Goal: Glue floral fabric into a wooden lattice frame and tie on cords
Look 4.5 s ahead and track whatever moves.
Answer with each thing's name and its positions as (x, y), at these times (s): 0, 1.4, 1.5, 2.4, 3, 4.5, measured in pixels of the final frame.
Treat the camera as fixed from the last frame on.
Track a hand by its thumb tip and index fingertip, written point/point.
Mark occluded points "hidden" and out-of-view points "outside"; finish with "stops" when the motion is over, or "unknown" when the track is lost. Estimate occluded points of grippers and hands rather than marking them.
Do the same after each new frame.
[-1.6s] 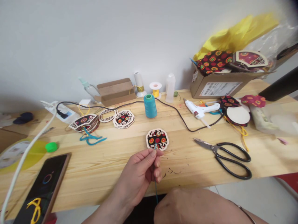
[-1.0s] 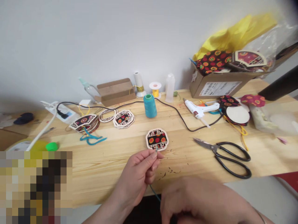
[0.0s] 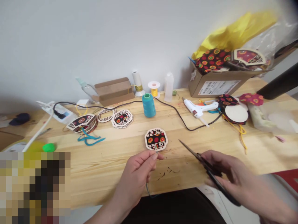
black-handled scissors: (208, 169) (185, 172) (185, 172) (208, 160) (224, 151) (224, 151)
short teal cord: (147, 187) (148, 189) (148, 189) (147, 184) (151, 182) (154, 187)
left hand: (158, 153)/(163, 160) (159, 158)/(162, 167) (159, 158)/(161, 169) (155, 150)/(159, 154) (143, 146)/(163, 144) (167, 159)/(170, 160)
right hand: (201, 177)/(203, 174) (180, 189)/(189, 187) (181, 187)/(189, 188) unknown

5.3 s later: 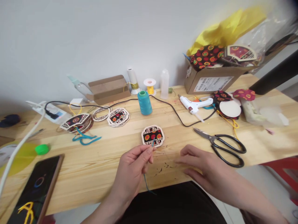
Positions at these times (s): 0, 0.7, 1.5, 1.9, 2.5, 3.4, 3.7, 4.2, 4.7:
short teal cord: (145, 179) (143, 178) (147, 150) (149, 145) (127, 158) (135, 163) (156, 138) (147, 145) (150, 137)
left hand: (153, 148)/(155, 149) (152, 147)/(154, 151) (149, 148)/(152, 152) (146, 149)/(152, 153) (131, 137)/(139, 142) (141, 130)/(146, 130) (155, 141)/(161, 142) (149, 140)/(156, 144) (151, 139)/(158, 144)
right hand: (187, 169)/(180, 173) (181, 139)/(180, 144) (238, 68)/(236, 84) unknown

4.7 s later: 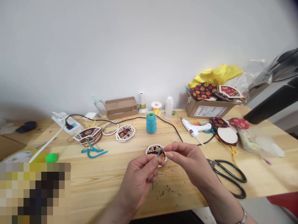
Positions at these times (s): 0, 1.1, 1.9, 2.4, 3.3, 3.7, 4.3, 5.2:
short teal cord: (159, 156) (161, 156) (162, 163) (168, 164) (164, 168) (159, 191) (156, 191) (163, 185)
left hand: (160, 158)/(164, 163) (161, 161)/(163, 171) (165, 164)/(166, 176) (165, 167)/(171, 170) (165, 165)/(175, 177) (166, 166)/(169, 174) (161, 161)/(163, 164) (166, 170)/(162, 189)
right hand: (164, 154)/(164, 150) (162, 157)/(165, 160) (163, 160)/(165, 164) (178, 148)/(180, 154) (169, 159)/(171, 166) (166, 194)/(160, 203) outside (160, 171)/(158, 168)

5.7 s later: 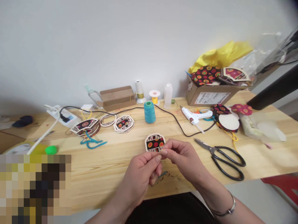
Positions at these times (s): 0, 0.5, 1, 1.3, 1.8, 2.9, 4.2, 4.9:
black-handled scissors: (217, 155) (215, 153) (214, 155) (204, 177) (196, 181) (187, 171) (204, 172) (221, 149)
short teal cord: (161, 175) (152, 179) (152, 178) (152, 178) (151, 176) (160, 174) (148, 176) (150, 176)
left hand: (165, 155)/(166, 164) (157, 151)/(159, 155) (157, 151)/(159, 155) (157, 151)/(160, 155) (155, 152)/(159, 156) (159, 157)/(160, 170) (150, 148)/(152, 151) (152, 149)/(155, 152)
right hand: (159, 151)/(163, 156) (214, 151)/(211, 149) (219, 160)/(216, 154) (196, 185)/(196, 173) (188, 193)/(189, 187) (179, 178)/(182, 181) (204, 178)/(209, 178) (219, 152)/(220, 153)

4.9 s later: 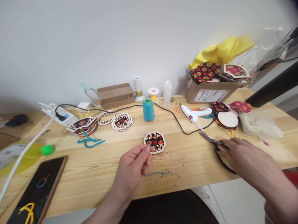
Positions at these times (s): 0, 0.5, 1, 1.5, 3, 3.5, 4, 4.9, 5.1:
short teal cord: (149, 174) (150, 175) (163, 168) (161, 168) (153, 176) (145, 174) (151, 167) stops
left hand: (151, 148)/(154, 150) (152, 150)/(156, 152) (167, 160)/(172, 165) (163, 157)/(168, 162) (156, 158)/(162, 167) (148, 141)/(155, 144) (155, 137)/(161, 144) (155, 138)/(158, 148) (156, 139)/(158, 150)
right hand: (218, 149)/(218, 150) (188, 155)/(187, 162) (180, 158)/(179, 165) (175, 148)/(171, 149) unknown

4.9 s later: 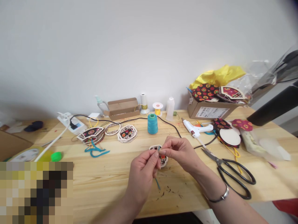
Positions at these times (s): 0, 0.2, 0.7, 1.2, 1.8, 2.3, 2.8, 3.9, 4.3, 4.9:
short teal cord: (156, 179) (156, 179) (156, 179) (157, 181) (159, 181) (156, 180) (157, 178) (157, 169) (158, 180) (156, 191)
left hand: (160, 152)/(162, 162) (160, 152)/(162, 164) (160, 154)/(162, 165) (162, 155)/(164, 166) (162, 153)/(166, 159) (161, 153)/(163, 158) (164, 156)/(166, 166) (159, 156)/(167, 163) (163, 160)/(164, 165) (161, 160)/(162, 163)
right hand: (159, 153)/(162, 152) (160, 152)/(163, 152) (160, 153)/(161, 149) (160, 154)/(162, 154) (162, 147)/(164, 151) (162, 142)/(159, 151) (163, 148)/(166, 151) (164, 167)/(162, 174) (168, 206)/(162, 215) outside

